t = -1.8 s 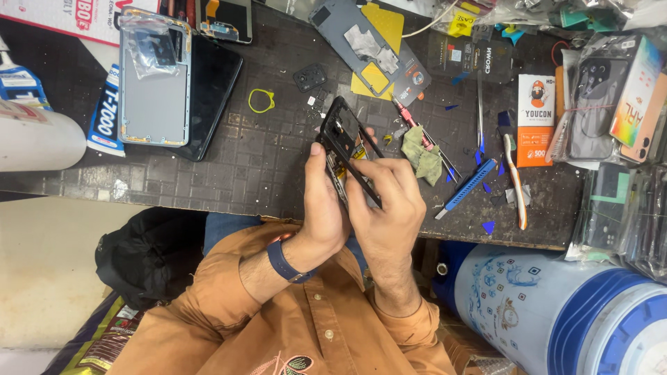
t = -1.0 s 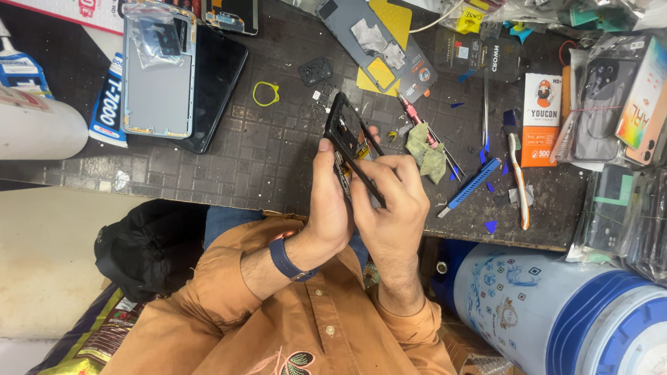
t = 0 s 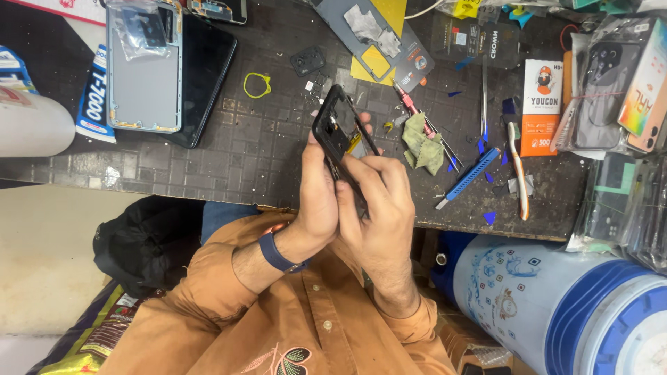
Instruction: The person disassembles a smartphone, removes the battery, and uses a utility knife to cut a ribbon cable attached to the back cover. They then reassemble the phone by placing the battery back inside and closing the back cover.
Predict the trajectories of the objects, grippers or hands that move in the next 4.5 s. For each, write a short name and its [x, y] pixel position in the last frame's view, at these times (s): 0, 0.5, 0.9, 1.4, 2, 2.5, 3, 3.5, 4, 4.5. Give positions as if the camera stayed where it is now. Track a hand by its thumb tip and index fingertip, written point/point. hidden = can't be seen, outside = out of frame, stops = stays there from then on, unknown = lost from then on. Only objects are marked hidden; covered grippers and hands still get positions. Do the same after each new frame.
black smartphone with open back and frame: [346, 141] [346, 140] [348, 144] [347, 156] [345, 158] [342, 154] [356, 156] [367, 150] [362, 136] [370, 158]
left hand: [312, 134]/[354, 114] [305, 134]/[358, 114] [305, 134]/[358, 113] [296, 126]/[359, 106] [286, 123]/[356, 99] [298, 119]/[350, 98] [315, 119]/[365, 104] [319, 106]/[373, 96] [347, 118]/[366, 97] [347, 128]/[383, 97]
right hand: [346, 183]/[350, 160] [344, 182]/[347, 159] [338, 185]/[344, 161] [332, 210]/[403, 154] [332, 227]/[391, 162] [340, 220]/[367, 179] [350, 208]/[412, 152] [362, 196]/[401, 148] [371, 187]/[375, 159] [362, 202]/[384, 171]

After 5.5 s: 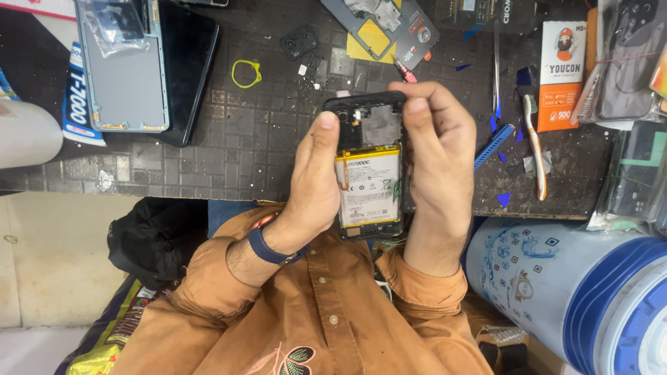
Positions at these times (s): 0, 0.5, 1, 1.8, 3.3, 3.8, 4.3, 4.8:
black smartphone with open back and frame: [368, 167] [339, 131] [345, 160] [360, 167] [380, 177] [388, 174] [387, 172] [351, 152]
left hand: [323, 111]/[366, 106] [291, 105]/[334, 87] [333, 169]/[292, 96] [356, 170]/[358, 155] [386, 189]/[390, 160] [376, 185]/[378, 167] [376, 183]/[377, 167] [334, 156]/[327, 134]
right hand: [414, 96]/[399, 89] [353, 189]/[357, 163] [386, 176]/[384, 165] [372, 172]/[374, 160] [391, 184]/[405, 173] [386, 182]/[410, 164] [389, 181]/[412, 166] [378, 157]/[392, 149]

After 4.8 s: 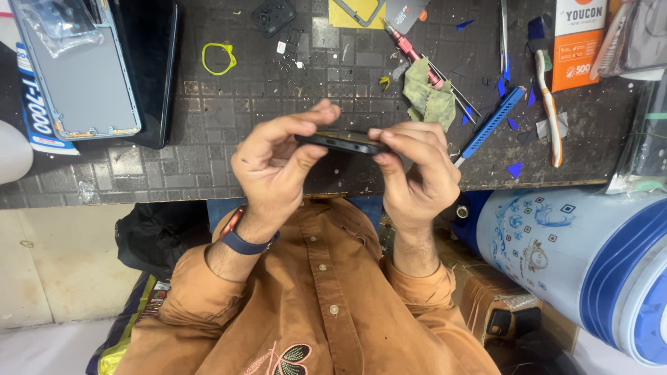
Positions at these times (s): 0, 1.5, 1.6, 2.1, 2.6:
black smartphone with open back and frame: [341, 143] [366, 137] [367, 135] [386, 139] [405, 145]
left hand: [321, 149]/[311, 125] [360, 139]/[366, 123] [357, 138]/[365, 124] [367, 146]/[378, 125] [380, 146]/[384, 134]
right hand: [372, 145]/[387, 136] [371, 136]/[379, 128] [373, 136]/[380, 126] [399, 142]/[408, 133] [417, 150]/[438, 142]

